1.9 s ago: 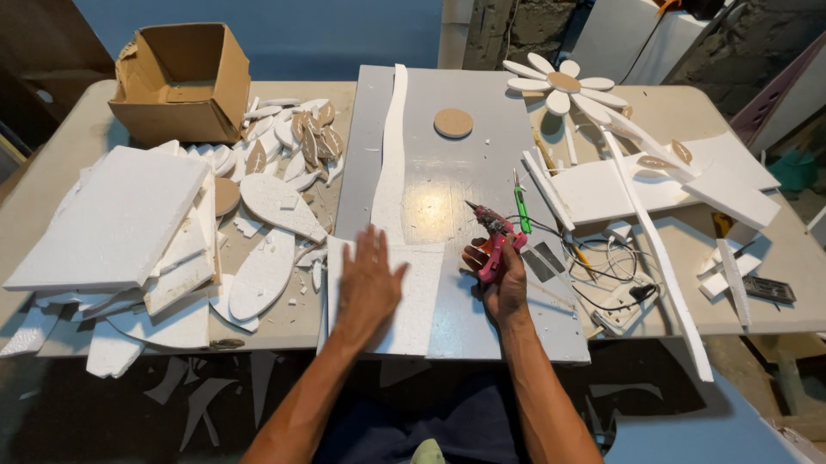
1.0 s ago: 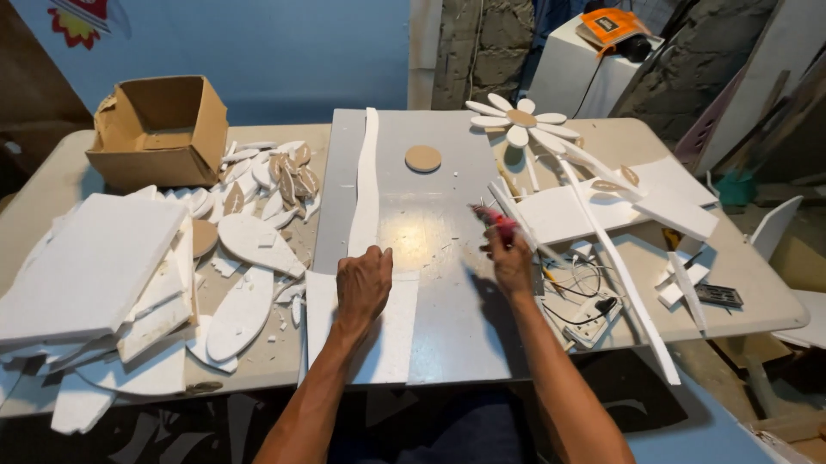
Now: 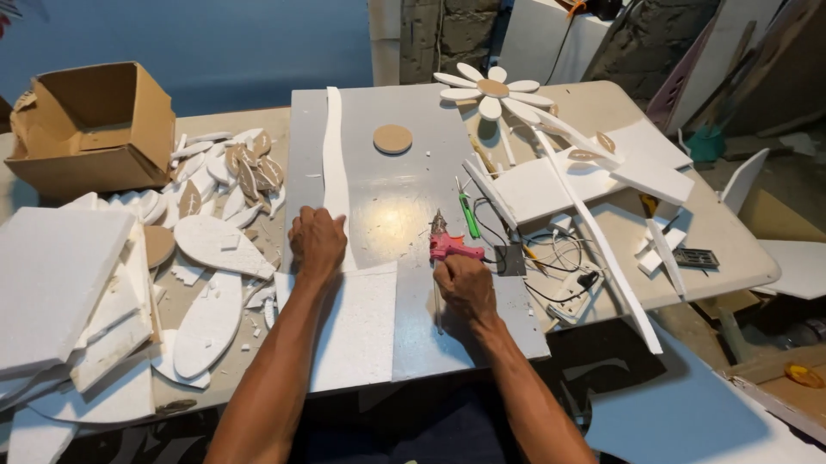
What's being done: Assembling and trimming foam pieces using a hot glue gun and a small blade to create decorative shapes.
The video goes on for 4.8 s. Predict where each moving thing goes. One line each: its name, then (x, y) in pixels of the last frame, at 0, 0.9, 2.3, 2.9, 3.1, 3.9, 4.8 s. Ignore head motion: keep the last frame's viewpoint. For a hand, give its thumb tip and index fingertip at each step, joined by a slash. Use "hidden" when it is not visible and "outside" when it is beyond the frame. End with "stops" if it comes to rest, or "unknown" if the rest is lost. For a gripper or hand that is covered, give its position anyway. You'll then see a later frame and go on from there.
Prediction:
white foam stem with pot-shaped base: (336, 206) (325, 261) (351, 260) (351, 262) (352, 253) (362, 257) (368, 241)
dark sandpaper piece: (510, 260) (546, 240) (420, 193) (435, 168) (412, 200) hidden (453, 207)
left hand: (344, 218)/(331, 227) (315, 311)/(299, 274) (331, 285)/(344, 238) (330, 291)/(346, 241) (332, 280)/(347, 233) (345, 285)/(355, 237) (352, 265)/(366, 221)
right hand: (444, 268)/(449, 284) (556, 241)/(566, 234) (415, 187)/(408, 189) (432, 167)/(430, 170) (407, 194)/(402, 196) (402, 213)/(390, 213) (456, 209)/(454, 203)

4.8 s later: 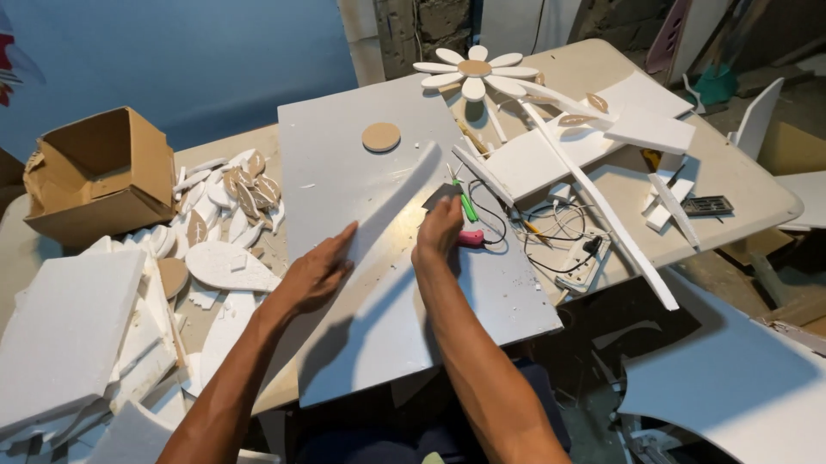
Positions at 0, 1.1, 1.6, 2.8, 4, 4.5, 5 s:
white foam stem with pot-shaped base: (360, 242) (218, 184) (345, 184) (339, 200) (334, 183) stops
dark sandpaper piece: (441, 196) (460, 204) stops
left hand: (348, 268)/(356, 223) (291, 199)/(312, 182) (319, 262)/(328, 276) (333, 264)/(337, 293) (326, 248)/(334, 268) (312, 244)/(320, 272) (311, 253)/(317, 270)
right hand: (444, 198)/(442, 192) (408, 247)/(399, 214) (362, 301)/(375, 290) (372, 298)/(380, 285) (339, 264)/(351, 228) (329, 271)/(359, 233) (334, 256)/(359, 219)

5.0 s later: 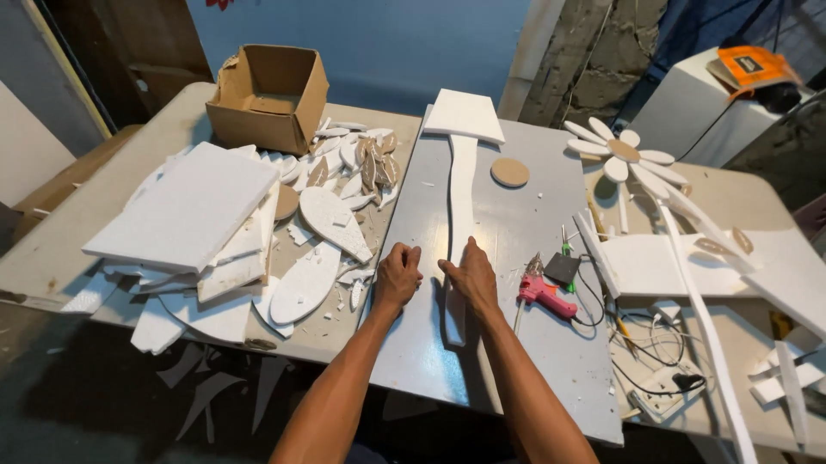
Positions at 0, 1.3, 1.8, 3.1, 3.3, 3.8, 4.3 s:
white foam stem with pot-shaped base: (461, 193) (461, 192) (502, 167) (619, 227) (598, 229) (607, 216) (578, 217)
left hand: (419, 247)/(415, 264) (417, 257)/(422, 244) (423, 255)/(411, 231) (363, 201)/(369, 199) (420, 239)/(408, 217) (479, 255)/(481, 275) (445, 259)/(434, 259)
right hand: (437, 260)/(471, 237) (444, 259)/(470, 235) (483, 235)/(506, 216) (587, 213)/(589, 219) (581, 214)/(579, 224) (587, 201)/(584, 212) (545, 206)/(546, 218)

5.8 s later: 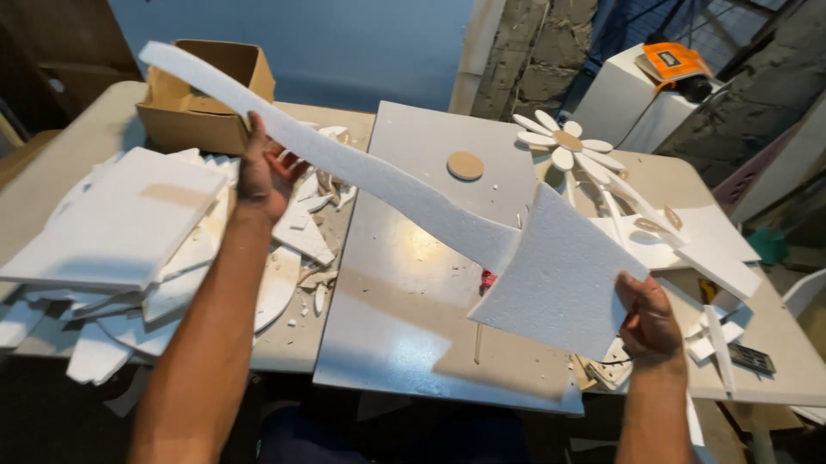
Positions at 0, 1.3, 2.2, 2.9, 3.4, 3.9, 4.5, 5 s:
white foam stem with pot-shaped base: (419, 204) (371, 162) (424, 191) (377, 178) (363, 160) (407, 199) (415, 148) (398, 155)
left hand: (254, 116)/(288, 120) (395, 261)/(393, 235) (339, 190)/(344, 217) (294, 72)/(273, 91) (338, 88)/(285, 74) (334, 190)/(344, 201) (348, 226)/(364, 235) (386, 253)/(380, 247)
right hand: (625, 276)/(610, 257) (484, 291)/(491, 262) (515, 312)/(514, 296) (484, 313)/(482, 295) unknown

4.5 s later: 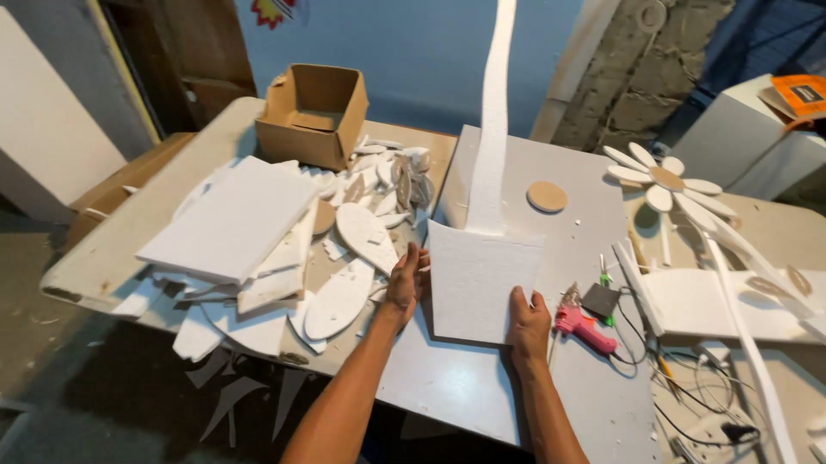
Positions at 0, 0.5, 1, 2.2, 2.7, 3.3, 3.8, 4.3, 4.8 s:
white foam stem with pot-shaped base: (489, 174) (471, 180) (480, 189) (502, 184) (499, 196) (467, 219) (532, 212) (535, 227) (479, 238)
left hand: (414, 243)/(428, 253) (449, 275)/(443, 267) (444, 280)/(443, 272) (432, 267)/(426, 271) (425, 273)/(429, 265) (436, 276)/(430, 267) (454, 273)/(452, 254) (476, 316)/(461, 278) (469, 336)/(452, 302)
right hand: (521, 286)/(522, 287) (515, 293)/(514, 296) (510, 295)/(503, 288) (521, 285)/(532, 304) (525, 299)/(512, 294) (506, 288)/(517, 301) (506, 250)/(512, 254) (495, 268)/(498, 275) (473, 279)/(469, 263)

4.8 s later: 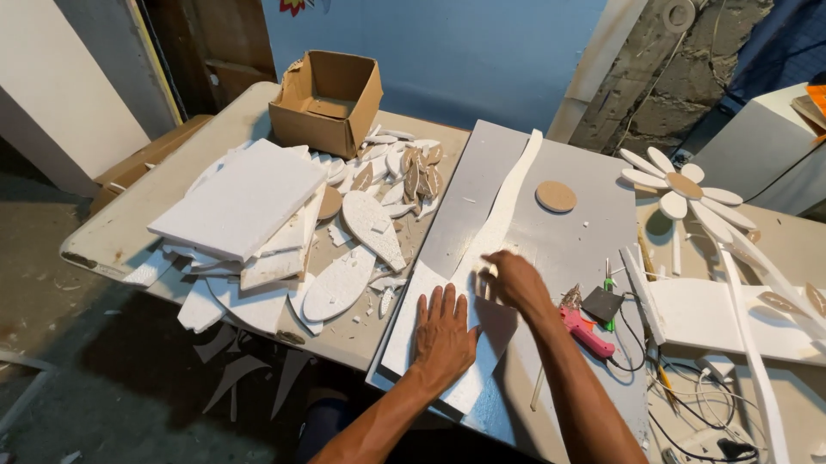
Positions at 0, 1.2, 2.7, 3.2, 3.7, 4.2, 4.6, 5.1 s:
white foam stem with pot-shaped base: (494, 232) (490, 242) (494, 234) (488, 245) (482, 258) (481, 256) (482, 249) (481, 241)
left hand: (477, 328)/(463, 294) (466, 295)/(460, 283) (467, 321)/(455, 298) (474, 328)/(460, 311) (468, 321)/(456, 312) (473, 326)/(461, 313) (477, 337)/(456, 304) (485, 335)/(464, 296)
right hand: (485, 273)/(483, 257) (476, 300)/(465, 283) (480, 300)/(469, 284) (484, 298)/(467, 284) (475, 295)/(467, 280) (478, 296)/(469, 287) (483, 263)/(492, 274) (474, 271)/(484, 275)

